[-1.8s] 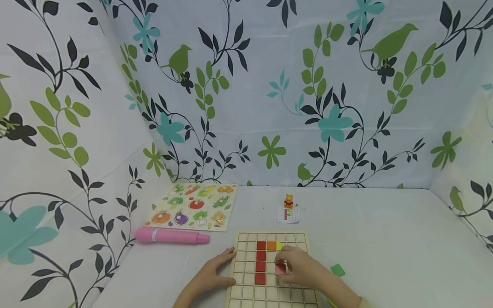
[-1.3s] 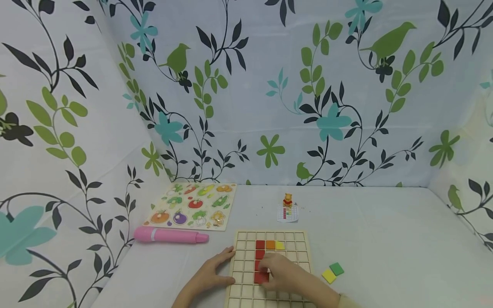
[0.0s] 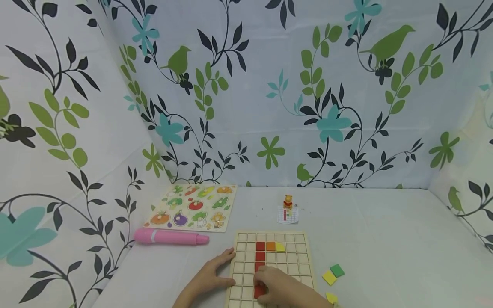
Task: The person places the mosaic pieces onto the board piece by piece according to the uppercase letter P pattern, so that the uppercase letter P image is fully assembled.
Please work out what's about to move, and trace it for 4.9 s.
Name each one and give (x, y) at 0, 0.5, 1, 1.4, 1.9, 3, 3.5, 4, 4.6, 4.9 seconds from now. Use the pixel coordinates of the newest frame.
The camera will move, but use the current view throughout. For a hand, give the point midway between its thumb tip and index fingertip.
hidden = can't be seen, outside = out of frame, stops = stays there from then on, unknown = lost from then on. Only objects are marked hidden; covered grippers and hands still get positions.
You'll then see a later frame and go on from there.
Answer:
green square tile: (337, 270) (337, 270) (337, 270) (337, 270) (337, 270) (337, 270) (337, 270) (336, 271) (331, 262) (324, 256)
right hand: (252, 294) (252, 294) (254, 290) (274, 265) (295, 255) (325, 260) (328, 268) (329, 272) (323, 264) (316, 258)

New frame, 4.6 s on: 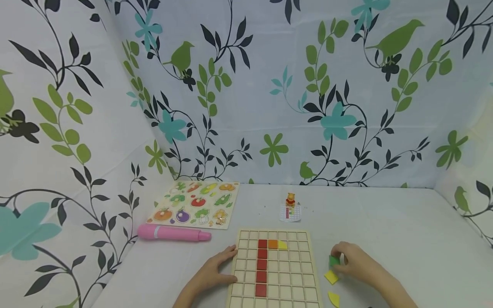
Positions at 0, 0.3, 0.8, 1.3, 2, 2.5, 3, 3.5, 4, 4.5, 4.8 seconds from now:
green square tile: (334, 261) (327, 255) (307, 249) (285, 246) (275, 258) (274, 264) stops
right hand: (326, 263) (319, 257) (298, 250) (279, 248) (267, 259) (267, 264) (266, 266) (265, 265) (269, 258) (304, 250) (316, 269)

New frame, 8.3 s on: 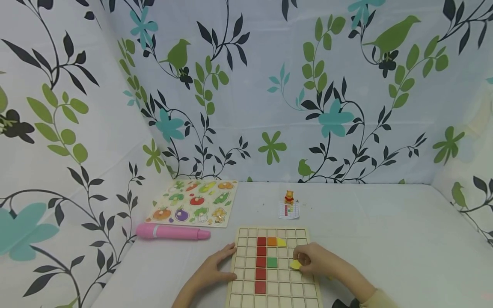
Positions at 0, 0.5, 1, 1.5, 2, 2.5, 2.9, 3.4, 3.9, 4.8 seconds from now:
yellow quarter-circle tile: (295, 265) (288, 263) (284, 261) stops
right hand: (292, 264) (284, 261) (280, 257) (280, 258) (278, 258) (279, 258) (282, 251) (302, 244) (315, 250) (319, 264)

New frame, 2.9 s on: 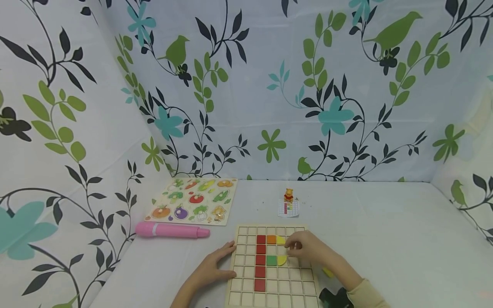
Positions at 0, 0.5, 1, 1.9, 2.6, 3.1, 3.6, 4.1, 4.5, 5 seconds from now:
yellow square tile: (328, 272) (328, 272) (328, 272) (328, 272) (329, 268) (328, 265) (326, 264) (322, 262) (319, 259) (312, 252)
right hand: (281, 249) (301, 242) (314, 249) (319, 262) (322, 269) (322, 267) (319, 266) (315, 262) (311, 258) (305, 250)

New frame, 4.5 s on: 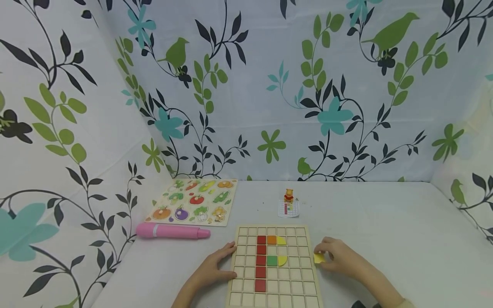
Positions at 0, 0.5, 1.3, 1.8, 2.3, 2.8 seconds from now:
yellow square tile: (319, 258) (313, 251) (292, 243) (283, 246) (282, 249) (281, 250)
right hand: (311, 258) (305, 250) (285, 243) (277, 246) (277, 249) (277, 251)

